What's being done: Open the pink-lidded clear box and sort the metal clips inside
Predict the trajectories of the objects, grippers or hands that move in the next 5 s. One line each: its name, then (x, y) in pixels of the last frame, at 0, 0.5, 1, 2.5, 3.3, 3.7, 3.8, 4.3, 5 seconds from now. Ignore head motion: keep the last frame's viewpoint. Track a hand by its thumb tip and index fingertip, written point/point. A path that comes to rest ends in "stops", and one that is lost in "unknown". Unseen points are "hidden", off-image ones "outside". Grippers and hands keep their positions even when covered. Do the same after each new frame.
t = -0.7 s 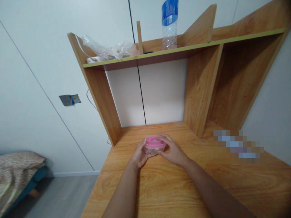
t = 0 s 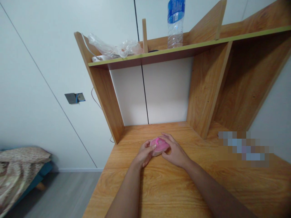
pink oval insert: (160, 145) (160, 145) (160, 145) (160, 139) (160, 144) (161, 142) (161, 142) (161, 142) (140, 137)
left hand: (156, 145)/(156, 142) (158, 147)/(156, 143) (158, 147)/(156, 143) (165, 152)/(158, 139) (160, 148)/(150, 135) (161, 147)/(149, 134) (160, 148)/(152, 136) (160, 149)/(153, 137) (138, 138)/(139, 135)
right hand: (164, 151)/(159, 138) (164, 151)/(158, 137) (164, 151)/(157, 136) (164, 144)/(162, 134) (168, 137)/(169, 129) (164, 141)/(164, 132) (163, 144)/(163, 133) (164, 145)/(163, 135) (162, 148)/(162, 133)

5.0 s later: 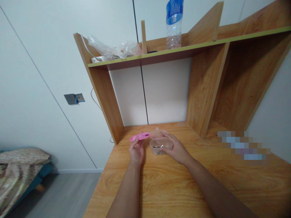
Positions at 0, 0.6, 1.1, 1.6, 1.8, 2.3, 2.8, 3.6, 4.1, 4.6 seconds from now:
clear plastic box with hinged lid: (160, 144) (160, 143) (160, 143) (160, 143) (160, 143) (160, 143) (160, 143) (159, 140) (158, 141) (154, 140)
pink oval insert: (140, 137) (132, 142) (132, 141) (132, 139) (132, 139) (124, 142) (124, 143) stops
left hand: (138, 138)/(139, 135) (125, 140)/(131, 138) (129, 138)/(131, 135) (131, 137)/(131, 135) (131, 137)/(130, 135) (122, 141)/(113, 142) unknown
right hand: (161, 148)/(161, 133) (162, 147)/(161, 135) (162, 148)/(160, 137) (162, 147)/(160, 138) (162, 148)/(160, 139) (162, 147)/(159, 140) (162, 146)/(161, 137) (161, 147)/(163, 131) (164, 142)/(159, 134) (161, 149)/(156, 143)

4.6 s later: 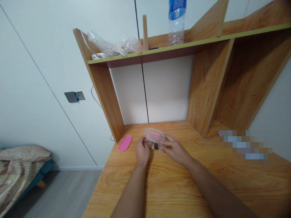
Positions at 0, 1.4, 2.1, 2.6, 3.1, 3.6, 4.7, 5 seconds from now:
clear plastic box with hinged lid: (154, 138) (160, 141) (162, 142) (162, 140) stops
left hand: (146, 144)/(147, 137) (147, 145)/(151, 139) (154, 143)/(156, 140) (145, 140)/(148, 138) (137, 142)/(140, 138) (142, 142)/(145, 139) (143, 140)/(145, 137) (137, 137)/(139, 135)
right hand: (161, 148)/(156, 141) (168, 136)/(164, 132) (169, 135)/(167, 132) (170, 135)/(167, 132) (159, 150)/(156, 150) (155, 161)/(154, 159) (156, 151)/(155, 151) (152, 162)/(150, 159)

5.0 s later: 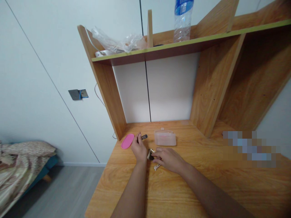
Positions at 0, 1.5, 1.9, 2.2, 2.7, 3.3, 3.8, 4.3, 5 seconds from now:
clear plastic box with hinged lid: (165, 138) (165, 138) (165, 138) (165, 138) (164, 138) (162, 138) (160, 137) stops
black hair clip: (144, 137) (151, 135) (160, 139) (161, 140) (151, 136) (158, 139) (161, 140) hidden hidden
black hair clip: (152, 157) (159, 138) (163, 138) (162, 139) (152, 136) (159, 138) (162, 140) hidden hidden
left hand: (140, 135)/(141, 133) (150, 137)/(152, 135) (158, 141)/(161, 139) (161, 143)/(164, 139) (151, 138)/(152, 137) (155, 140)/(156, 138) (144, 141)/(148, 135) (141, 143)/(145, 139) (133, 145)/(134, 141)
right hand: (154, 161)/(152, 158) (164, 139)/(163, 137) (166, 138)/(165, 131) (166, 138)/(163, 136) (168, 138)/(166, 134) unknown

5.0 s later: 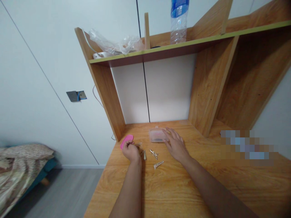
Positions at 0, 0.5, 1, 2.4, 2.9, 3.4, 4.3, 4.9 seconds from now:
gold clip with pale ornament: (159, 165) (159, 165) (159, 165) (158, 166) (160, 161) (161, 157) (164, 137) (165, 137)
gold clip with pale ornament: (145, 155) (145, 155) (145, 155) hidden hidden (147, 153) (158, 138) (157, 137)
left hand: (132, 146)/(133, 142) (131, 146)/(130, 143) (131, 146)/(130, 143) (147, 147)/(151, 148) (143, 152)/(142, 153) (147, 154)/(143, 157) (156, 139)/(157, 138) (158, 139)/(155, 133)
right hand: (166, 139)/(162, 130) (168, 142)/(165, 139) (164, 142)/(165, 141) (156, 169)/(156, 162) (158, 162)/(159, 161) (160, 158)/(159, 157) (167, 137)/(166, 135) (163, 139)/(164, 136)

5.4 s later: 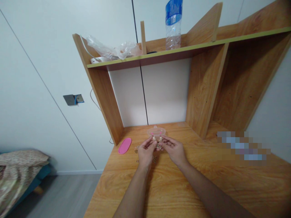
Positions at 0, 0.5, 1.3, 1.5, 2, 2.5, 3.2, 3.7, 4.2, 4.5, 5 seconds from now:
gold clip with pale ornament: (154, 140) (158, 140) (160, 142) (161, 142) (164, 138) (160, 142) (159, 144) hidden hidden hidden hidden
gold wire hair clip: (153, 158) (153, 158) (153, 158) (153, 158) (153, 158) (153, 158) (153, 159) (156, 150) (158, 144) (160, 144) (160, 142)
bronze looped hair clip: (137, 161) (137, 161) (137, 161) (137, 161) hidden hidden hidden (139, 138) (147, 139) (148, 139) (149, 139)
left hand: (157, 142)/(154, 136) (161, 144)/(158, 140) (161, 146)/(160, 142) (160, 146)/(160, 141) (147, 144)/(148, 139) (140, 148)/(139, 149) (143, 150)/(142, 155) (140, 137)/(140, 139) (148, 140)/(146, 139) (150, 141)/(147, 140) (150, 139)/(150, 143)
right hand: (160, 144)/(159, 137) (161, 142)/(161, 138) (162, 142)/(160, 140) (162, 142)/(161, 142) (166, 139)/(164, 137) (164, 141)/(161, 137) (156, 160)/(156, 161) (156, 152)/(154, 152) (157, 147)/(155, 143) (159, 143)/(158, 144) (159, 143)/(161, 146)

